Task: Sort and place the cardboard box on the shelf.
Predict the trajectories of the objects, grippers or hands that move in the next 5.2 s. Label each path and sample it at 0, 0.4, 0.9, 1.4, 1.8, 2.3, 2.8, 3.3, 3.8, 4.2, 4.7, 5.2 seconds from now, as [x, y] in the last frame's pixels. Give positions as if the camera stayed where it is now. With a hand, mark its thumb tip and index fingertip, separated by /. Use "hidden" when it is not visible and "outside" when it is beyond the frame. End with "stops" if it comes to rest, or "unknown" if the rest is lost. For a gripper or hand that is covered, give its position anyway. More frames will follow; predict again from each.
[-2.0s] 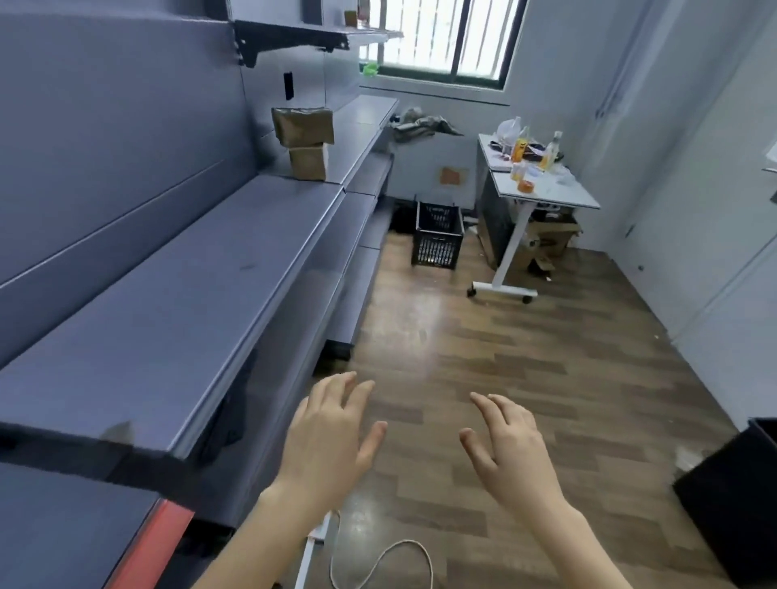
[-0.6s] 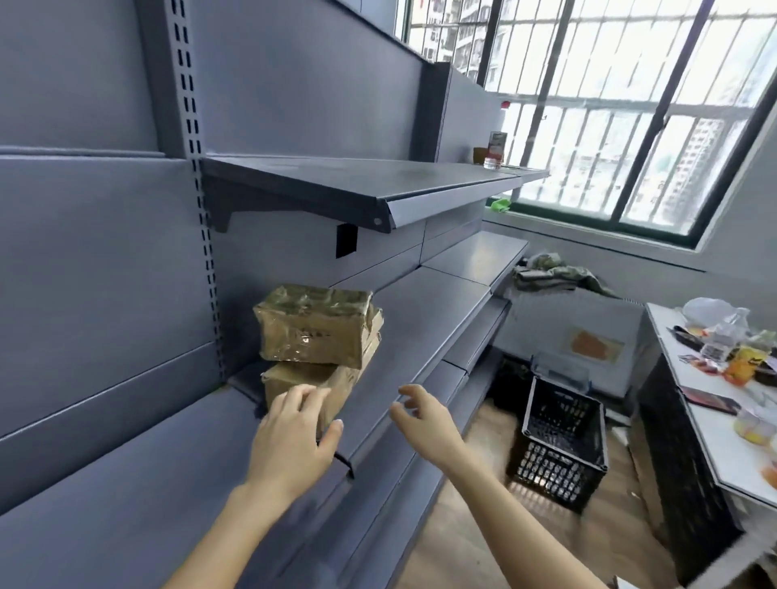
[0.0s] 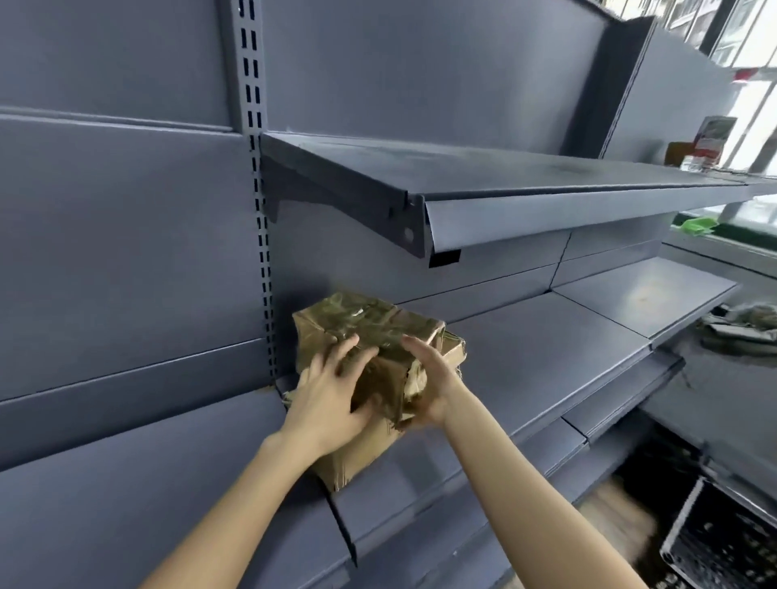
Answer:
short cardboard box with yellowish tape: [368, 352] [411, 327] [363, 372] [378, 383] [443, 399] [471, 420] [450, 416] [451, 423] [394, 422] [225, 499] outside hidden
long cardboard box with white shipping label: [370, 431] [370, 431] [370, 431] [370, 431] [357, 403] [374, 389] [352, 376] [355, 419] [290, 422] outside hidden hidden
left hand: [384, 394]/[377, 341] [361, 352]/[360, 327] [373, 378]/[319, 356] [365, 433]/[342, 366] [367, 388]/[340, 371] [353, 423]/[315, 363] [295, 405]/[328, 438] [342, 414]/[351, 437] [250, 503]/[253, 443] outside unknown
right hand: [385, 336]/[389, 360] [409, 368]/[465, 301] [402, 419]/[395, 384] [421, 406]/[429, 359] [468, 418]/[449, 412] [493, 434]/[482, 433] [475, 430]/[461, 434] [475, 438]/[463, 442] [420, 448]/[403, 434] [247, 554]/[239, 524] unknown

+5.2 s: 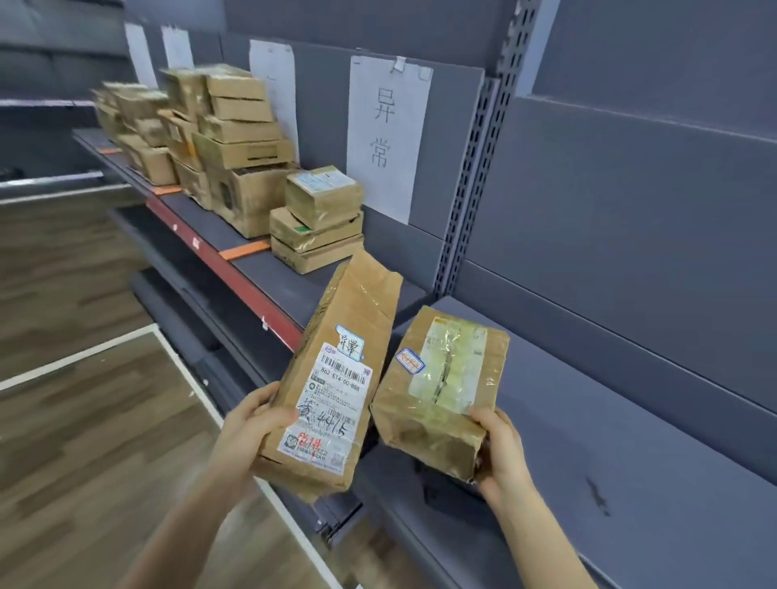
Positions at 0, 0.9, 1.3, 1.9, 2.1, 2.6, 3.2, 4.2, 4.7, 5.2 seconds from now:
short cardboard box with yellowish tape: [442, 390] [395, 308] [393, 307] [385, 308] [381, 297] [338, 202] [216, 151] [101, 150] [84, 104] [159, 103]
long cardboard box with white shipping label: [331, 376] [324, 266] [328, 265] [312, 257] [308, 254] [280, 238] [280, 238] hidden hidden hidden
left hand: [307, 420]/[297, 387] [315, 262]/[326, 254] [336, 293]/[337, 256] [322, 277]/[320, 248] [315, 271]/[315, 267] [243, 224]/[250, 226] [153, 158]/[181, 166] [78, 156]/[85, 161] [50, 105]/[65, 108] [118, 104]/[123, 94]
right hand: [462, 412]/[462, 405] [406, 312]/[405, 319] [406, 311]/[405, 317] [391, 309]/[399, 322] [387, 300]/[395, 309] [346, 225]/[342, 212] [224, 175]/[225, 166] [111, 165]/[115, 158] [89, 116]/[100, 113] [162, 105]/[167, 105]

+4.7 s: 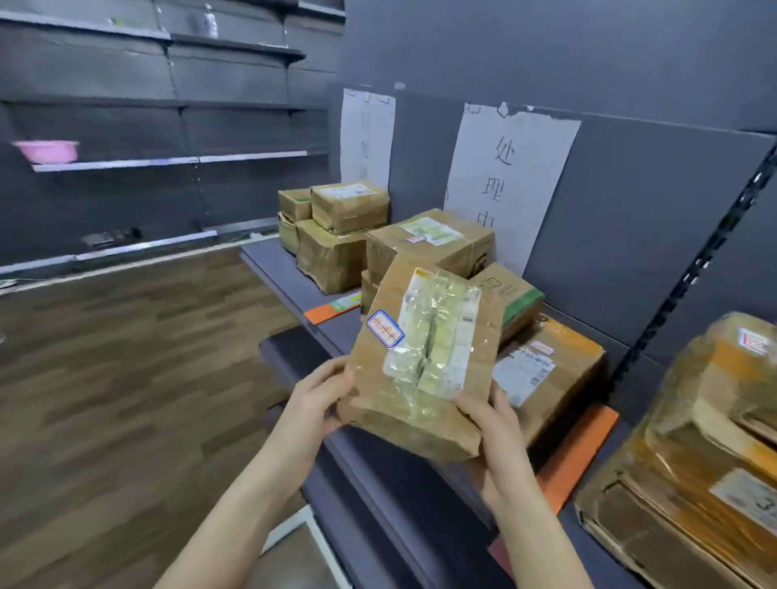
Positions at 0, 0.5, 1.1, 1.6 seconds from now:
short cardboard box with yellowish tape: [424, 355] [513, 288] [495, 271] [491, 266]
left hand: [356, 381]/[376, 364] [442, 301]/[447, 273] [434, 280]/[445, 245] [437, 275]/[449, 249]
right hand: [440, 393]/[448, 366] [534, 301]/[531, 291] [537, 267]/[549, 257] [530, 266]/[535, 256]

